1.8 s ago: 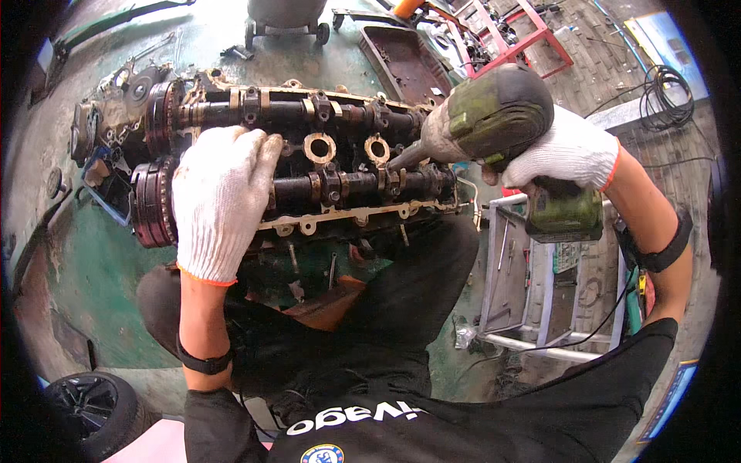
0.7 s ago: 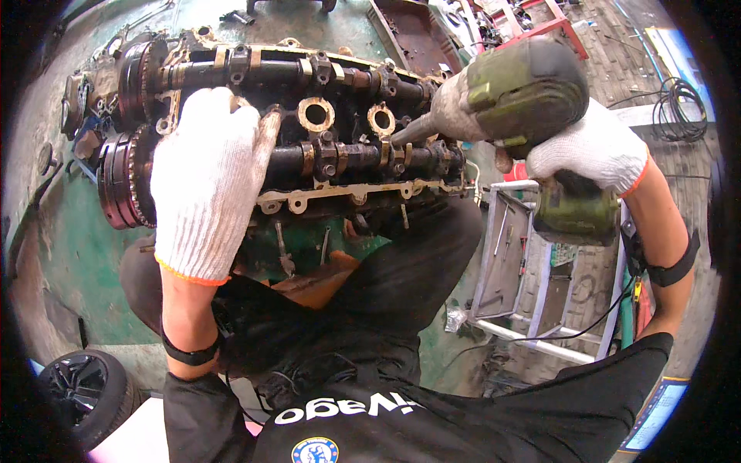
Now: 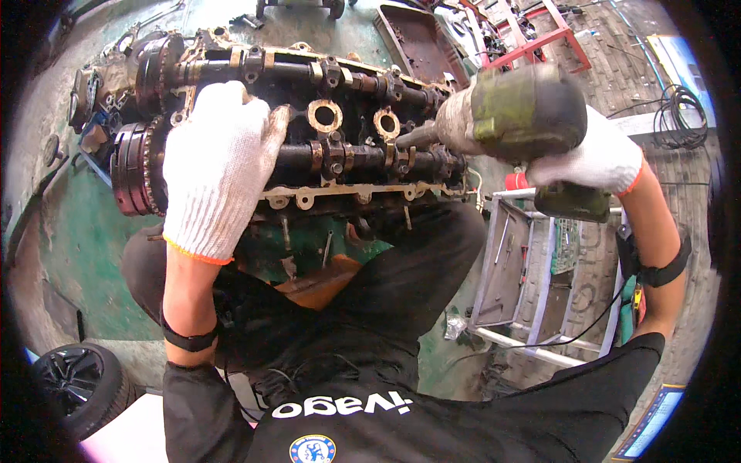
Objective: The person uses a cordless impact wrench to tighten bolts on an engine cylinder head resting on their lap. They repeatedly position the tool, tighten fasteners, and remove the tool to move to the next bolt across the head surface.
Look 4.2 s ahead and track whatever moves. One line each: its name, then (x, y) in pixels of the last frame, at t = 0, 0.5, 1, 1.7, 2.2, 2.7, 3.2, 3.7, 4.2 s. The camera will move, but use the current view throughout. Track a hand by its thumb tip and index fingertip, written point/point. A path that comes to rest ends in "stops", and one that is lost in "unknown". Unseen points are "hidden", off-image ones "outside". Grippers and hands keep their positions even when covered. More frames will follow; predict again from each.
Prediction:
green cordless impact wrench: (521, 125) (505, 308) (453, 306) (451, 313) (450, 321) (449, 316) (440, 310) stops
left hand: (280, 113)/(251, 124) (348, 205)/(358, 178) (281, 275)/(274, 267) (340, 245)/(331, 238) (378, 209)/(368, 204) (373, 214)/(363, 211) (367, 265)/(361, 256) (459, 156)/(455, 142) (428, 154)/(428, 142)
right hand: (531, 182)/(502, 111) (476, 335)/(469, 308) (455, 331)/(430, 296) (442, 338)/(428, 300) (439, 346)/(428, 313) (435, 338)/(427, 307) (434, 332)/(423, 298) stops

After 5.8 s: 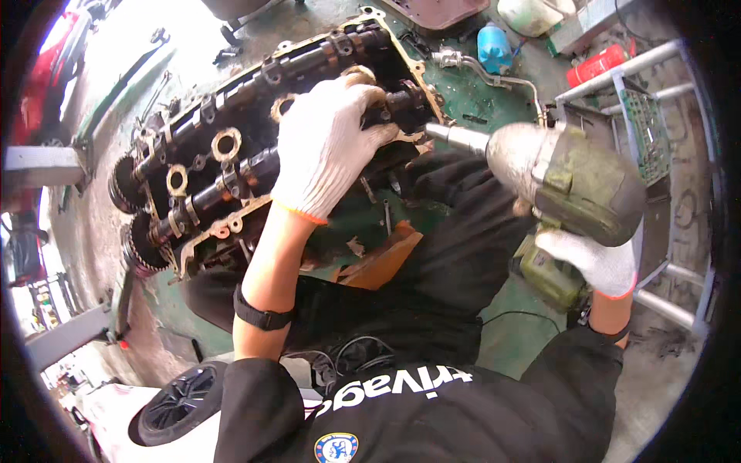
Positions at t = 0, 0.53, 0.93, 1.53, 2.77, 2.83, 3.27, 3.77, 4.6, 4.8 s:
green cordless impact wrench: (562, 197) (534, 117) (513, 64) (516, 56) (513, 57) (509, 47) (580, 101) (555, 258) (529, 256) (533, 255)
left hand: (392, 132)/(377, 97) (399, 126)/(388, 100) (401, 118)/(383, 98) (403, 126)/(386, 86) (398, 123)/(386, 93) (399, 122)/(386, 94) (399, 126)/(385, 98) (408, 230)/(421, 213) (356, 259)/(350, 252) (361, 258)/(354, 251)
right hand: (539, 249)/(538, 173) (524, 180)/(503, 110) (528, 144)/(487, 83) (526, 134)/(485, 84) (551, 113)/(498, 57) (551, 109)/(498, 54) (593, 187)/(569, 103) (536, 297)/(524, 248) (528, 284)/(504, 248) (528, 286)/(504, 248)

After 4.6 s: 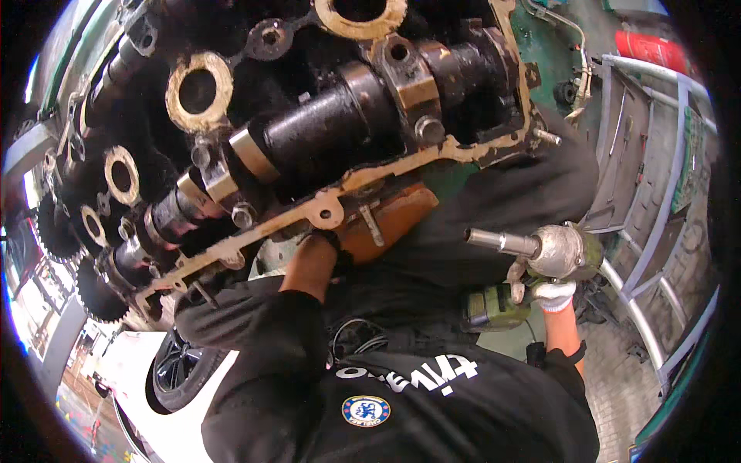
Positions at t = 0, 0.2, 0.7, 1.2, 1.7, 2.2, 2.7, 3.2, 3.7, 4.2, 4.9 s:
green cordless impact wrench: (550, 260) (555, 262) (548, 252) (542, 241) (535, 240) (537, 243) (539, 244) (561, 242) hidden hidden hidden
dirty crumpled rag: hidden hidden hidden (416, 220) (386, 142) stops
left hand: (348, 195)/(341, 184) (353, 193)/(345, 183) (368, 188)/(358, 176) (342, 306)/(337, 239) (296, 30)/outside (258, 19)/outside (296, 18)/outside (362, 81)/outside (399, 112)/(337, 35) (419, 117)/(348, 42) (415, 120)/(345, 47)
right hand: (540, 295)/(524, 237) (540, 299)/(525, 237) (536, 284)/(519, 233) (531, 272)/(512, 227) (527, 265)/(506, 229) (528, 267)/(507, 230) (529, 266)/(510, 231) (547, 262)/(535, 224) (658, 327)/(701, 239) unknown

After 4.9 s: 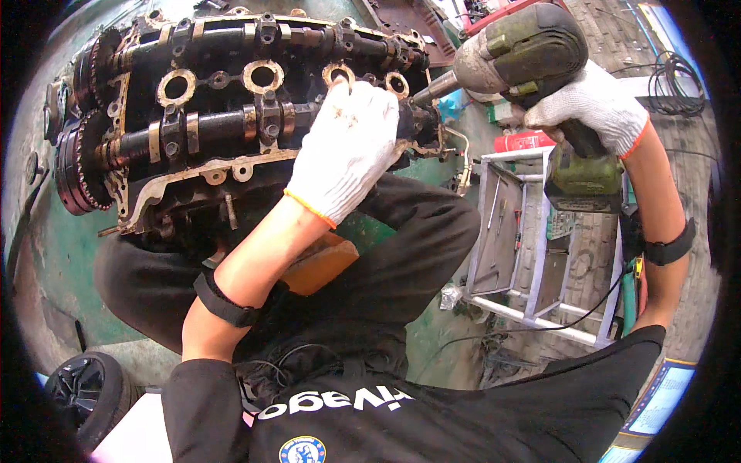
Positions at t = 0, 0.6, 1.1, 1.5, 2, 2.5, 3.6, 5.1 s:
green cordless impact wrench: (535, 72) (532, 80) (534, 81) (529, 77) (561, 189) (441, 284) (418, 306) (398, 279)
left hand: (396, 144)/(385, 101) (397, 146)/(388, 103) (391, 137)/(385, 110) (393, 142)/(386, 104) (340, 253)/(341, 246) (268, 251)/(259, 251) (277, 252)/(273, 245) (334, 238)/(338, 224)
right hand: (532, 121)/(515, 94) (528, 126)/(517, 107) (529, 129)/(517, 109) (532, 125)/(510, 94) (541, 225)/(536, 171) (436, 306)/(419, 283) (414, 330)/(409, 311) (399, 307)/(388, 291)

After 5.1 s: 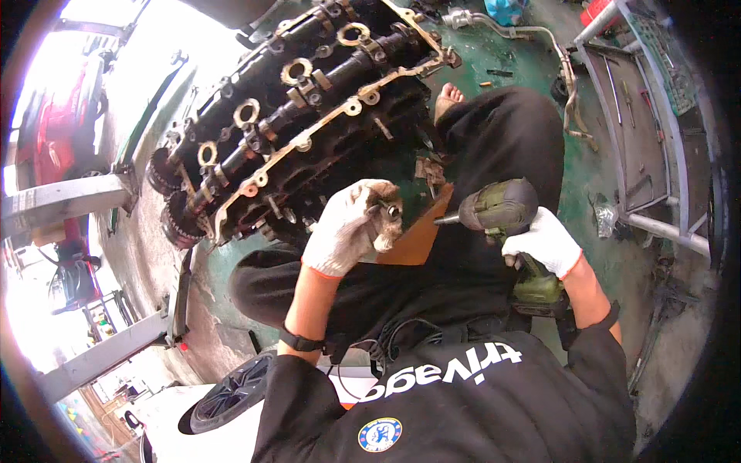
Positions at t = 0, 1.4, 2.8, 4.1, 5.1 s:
steel camshaft cap bolt: (394, 212) (190, 121) hidden (190, 125) (190, 125)
left hand: (376, 199)/(389, 182) (191, 129)/(188, 123) (183, 132)/(181, 122) (196, 140)/(188, 154) (190, 137)/(181, 141)

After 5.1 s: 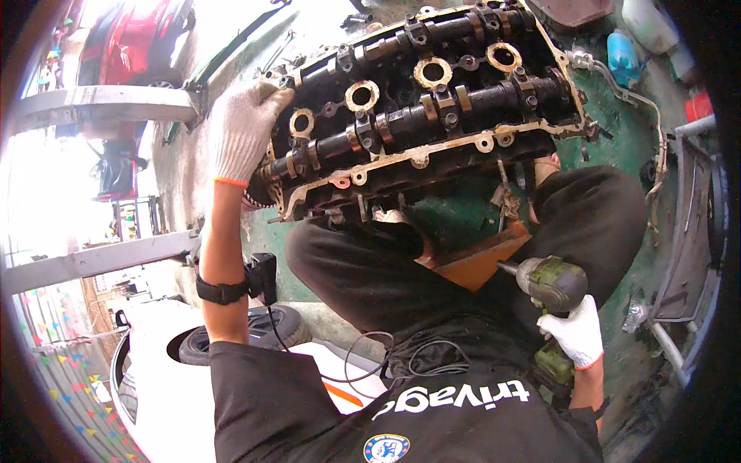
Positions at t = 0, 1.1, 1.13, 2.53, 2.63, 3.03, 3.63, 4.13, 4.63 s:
green cordless impact wrench: (553, 292) (566, 285) (568, 279) (253, 7) (250, 11) (221, 23) outside outside outside
left hand: (286, 94)/(273, 94) (251, 115)/(246, 99) (239, 118)/(237, 106) (231, 129)/(241, 120) (232, 129)/(242, 121) (224, 132)/(235, 125) (230, 129)/(238, 122) stops
right hand: (542, 320)/(542, 309) (555, 315)/(551, 287) (558, 313)/(553, 283) (271, 57)/(291, 8) (268, 58)/(286, 12) (246, 64)/(260, 31) (277, 46)/(302, 1) (286, 30)/(318, 2) outside

